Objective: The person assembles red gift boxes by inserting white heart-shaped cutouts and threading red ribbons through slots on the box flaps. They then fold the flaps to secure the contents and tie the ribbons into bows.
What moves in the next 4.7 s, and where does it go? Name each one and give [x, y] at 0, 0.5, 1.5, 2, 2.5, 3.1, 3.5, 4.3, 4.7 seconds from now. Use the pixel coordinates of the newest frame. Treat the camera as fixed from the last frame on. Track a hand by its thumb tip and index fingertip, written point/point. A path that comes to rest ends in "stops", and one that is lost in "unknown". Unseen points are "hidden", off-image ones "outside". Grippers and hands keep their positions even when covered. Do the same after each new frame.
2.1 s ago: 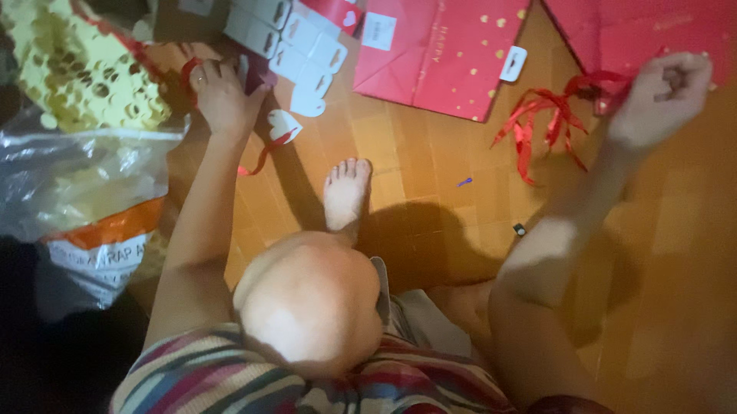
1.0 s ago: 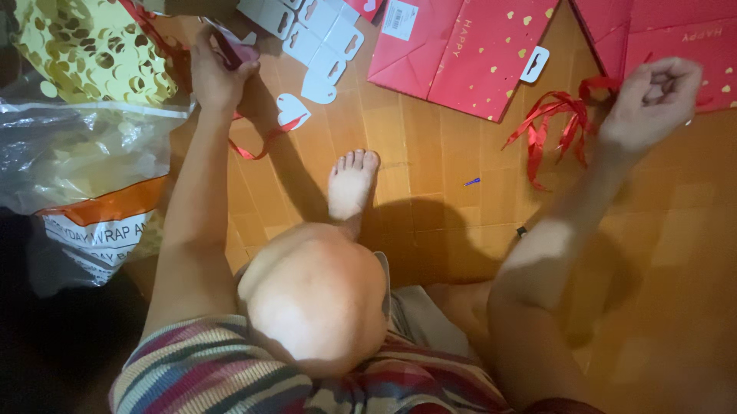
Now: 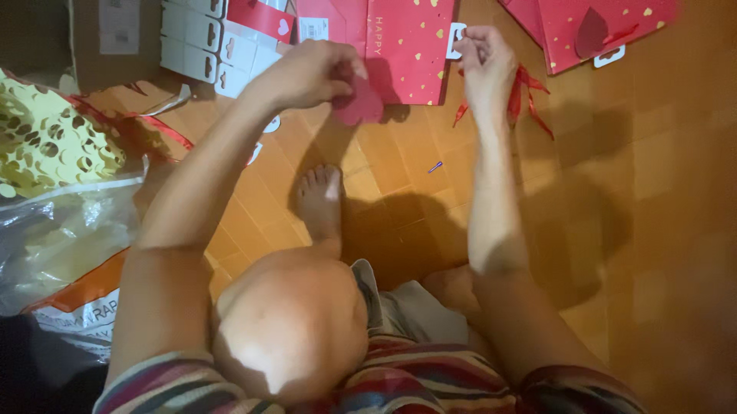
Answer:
red gift bag with gold hearts: [378, 40] [375, 45] [366, 46] [367, 47] [366, 47] [362, 43] [363, 43] [372, 45] [368, 47]
dark red heart tag: [357, 101] [401, 69] [401, 79] [402, 65] [401, 63] [406, 64] [403, 63] [411, 67] [407, 69]
red satin ribbon: [463, 109] [504, 74] [491, 98] [488, 110] [487, 110] [481, 103] [480, 103] [404, 28] [399, 36]
left hand: [343, 89]/[354, 72] [393, 60]/[408, 41] [407, 72]/[406, 63] [405, 57]/[405, 55] [411, 53]/[409, 45] [419, 68]/[411, 53] [416, 59]/[409, 51] unknown
right hand: [465, 40]/[466, 32] [457, 35]/[457, 25] [434, 69]/[432, 64] [432, 65]/[432, 55] [430, 65]/[431, 56] [426, 66]/[450, 21] [419, 63]/[423, 48] [424, 59]/[429, 54] [424, 51]/[425, 53]

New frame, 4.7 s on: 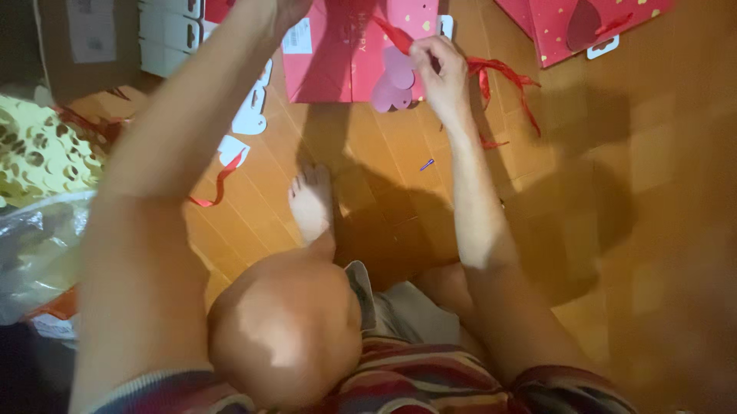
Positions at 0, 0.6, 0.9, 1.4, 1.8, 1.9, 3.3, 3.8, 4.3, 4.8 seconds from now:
red gift bag with gold hearts: [359, 44] [385, 43] [378, 37] [367, 33] [356, 34] [352, 31] [354, 29] [394, 12] [613, 8] outside
dark red heart tag: [400, 67] [403, 73] [411, 75] [406, 74] [403, 77] [400, 76] [387, 66] [512, 35] [629, 5] [608, 5]
dark red heart tag: [390, 97] [390, 97] [390, 97] [390, 97] [390, 97] [390, 97] [390, 97] [390, 97] [390, 97] [316, 95]
red satin ribbon: [391, 32] [405, 47] [413, 55] [409, 54] [407, 58] [406, 57] [418, 71] hidden hidden hidden
right hand: [417, 48]/[418, 50] [411, 49]/[447, 12] [436, 28]/[445, 5] [442, 20]/[433, 1] [440, 21]/[433, 13] [439, 20]/[436, 12] [434, 28]/outside [409, 46]/outside [628, 34]/[663, 20] [446, 117]/[453, 116]

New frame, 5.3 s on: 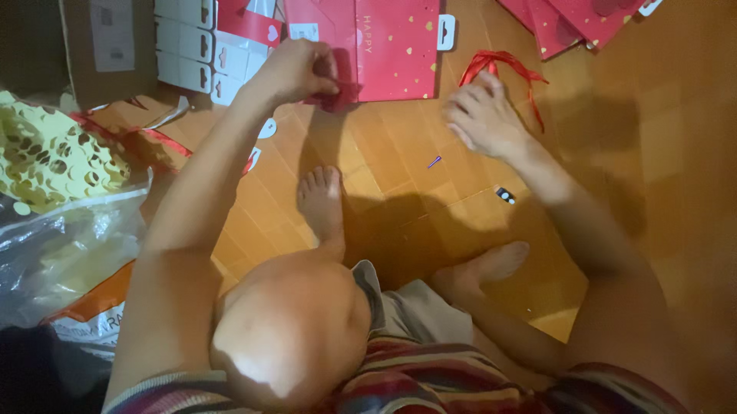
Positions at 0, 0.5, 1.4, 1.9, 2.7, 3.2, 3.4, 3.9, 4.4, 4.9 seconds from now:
red gift bag with gold hearts: [366, 46] [366, 46] [366, 46] [302, 18] [289, 21] [292, 18] [293, 25] [295, 32] stops
dark red heart tag: [339, 92] [363, 78] [364, 70] [367, 71] [365, 52] [366, 50] [370, 77] [378, 74] stops
red satin ribbon: [484, 67] [472, 64] [467, 82] [456, 93] [455, 96] [457, 92] [453, 103] [458, 106] [460, 108] [459, 112]
left hand: [328, 92]/[322, 78] [356, 73]/[367, 53] [360, 68]/[362, 57] [361, 69]/[362, 60] [369, 55]/[366, 39] [369, 54]/[366, 46] [370, 69]/[367, 61] [373, 61]/[370, 52] [376, 60]/[371, 49] [373, 65]/[378, 50]
right hand: [454, 127]/[449, 117] [451, 109]/[452, 104] [417, 61]/[426, 60] [407, 65]/[414, 61] [405, 64]/[407, 64] [407, 69]/[405, 61] [402, 73]/[401, 67] stops

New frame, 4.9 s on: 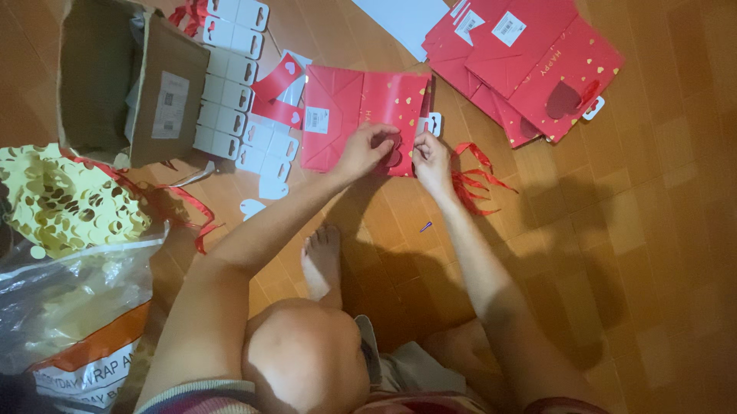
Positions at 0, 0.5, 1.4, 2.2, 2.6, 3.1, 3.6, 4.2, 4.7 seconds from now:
dark red heart tag: [391, 151] [391, 148] [384, 132] [406, 153] [408, 155] [407, 154] [412, 149] [407, 154] [407, 156]
red satin ribbon: [466, 181] [463, 180] [463, 175] [461, 177] [460, 174] [398, 120] [368, 123] [407, 115] [418, 115]
left hand: [390, 142]/[395, 131] [402, 150]/[397, 136] [392, 126]/[388, 128] [405, 133]/[396, 132] [404, 137]/[393, 132] [376, 99]/[367, 98] [319, 59]/[314, 62] [404, 108]/[406, 99] [412, 109]/[414, 103]
right hand: [415, 151]/[413, 146] [411, 150]/[411, 149] [409, 141]/[413, 138] [411, 144]/[411, 140] [420, 133]/[422, 129] [402, 146]/[405, 143] [406, 147]/[409, 134] [416, 123]/[421, 107] [418, 127]/[419, 103]

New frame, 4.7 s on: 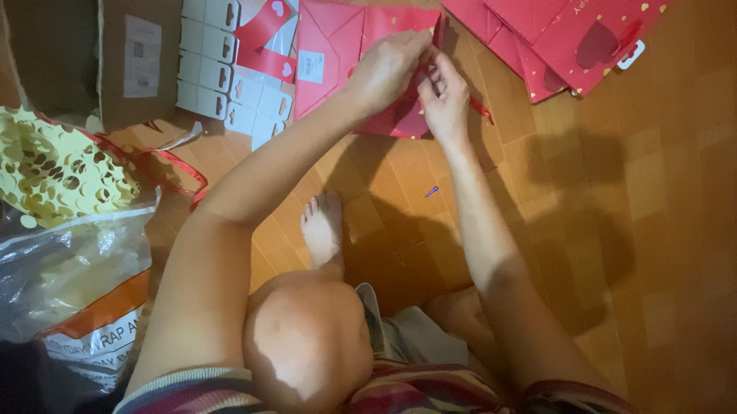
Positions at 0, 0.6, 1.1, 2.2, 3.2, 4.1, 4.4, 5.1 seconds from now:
red gift bag with gold hearts: [366, 67] [362, 67] [356, 63] [365, 43] [377, 41] [383, 46] [382, 48] [379, 54]
red satin ribbon: [424, 67] [421, 59] [439, 45] hidden [393, 30] [387, 72] [388, 61] [389, 31]
left hand: [417, 59]/[419, 51] [428, 63]/[412, 43] [388, 50]/[391, 15] [390, 30]/[383, 24] [388, 2]/[379, 18] outside/[367, 24] [379, 5]/[373, 10] [351, 23]/[349, 19]
right hand: [423, 81]/[425, 51] [426, 67]/[422, 57] [488, 54]/[486, 53] [403, 76]/[403, 59] [382, 68]/[416, 14] [406, 74]/[412, 34] [416, 70]/[420, 30] [433, 68]/[423, 41]

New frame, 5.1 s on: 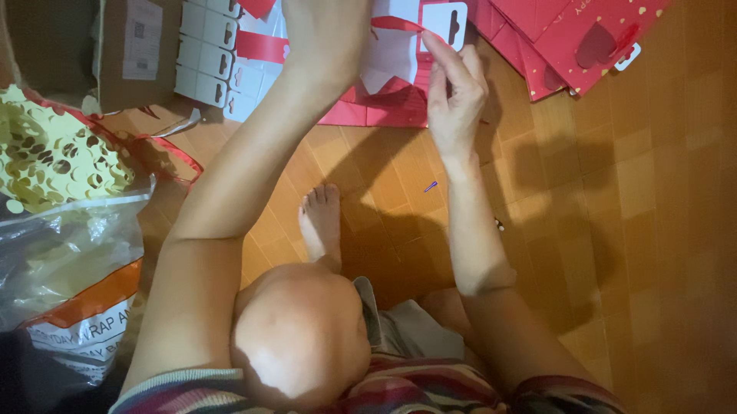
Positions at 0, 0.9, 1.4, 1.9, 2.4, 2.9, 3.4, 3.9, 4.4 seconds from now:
red gift bag with gold hearts: [386, 48] [389, 50] [409, 64] [394, 57] [401, 43] [606, 27] stops
red satin ribbon: [395, 24] [428, 14] hidden hidden hidden [649, 55] [646, 52] [639, 47] [639, 47]
red satin ribbon: hidden hidden hidden hidden hidden [455, 117] [465, 107] [517, 68] [558, 77]
left hand: [355, 14]/[353, 10] [360, 48]/[366, 40] [391, 62]/[390, 54] [377, 43]/[384, 13] [428, 76]/[432, 28] [283, 47]/[297, 39] [375, 141]/[387, 123] [300, 108]/[305, 98] [273, 139]/[251, 127]
right hand: [439, 64]/[430, 36] [454, 74]/[459, 24] [400, 74]/[389, 55] [430, 74]/[445, 36] [433, 78]/[443, 58] [612, 72]/[644, 72] [475, 116]/[483, 98] [587, 70]/[572, 48] [593, 44]/[615, 15]

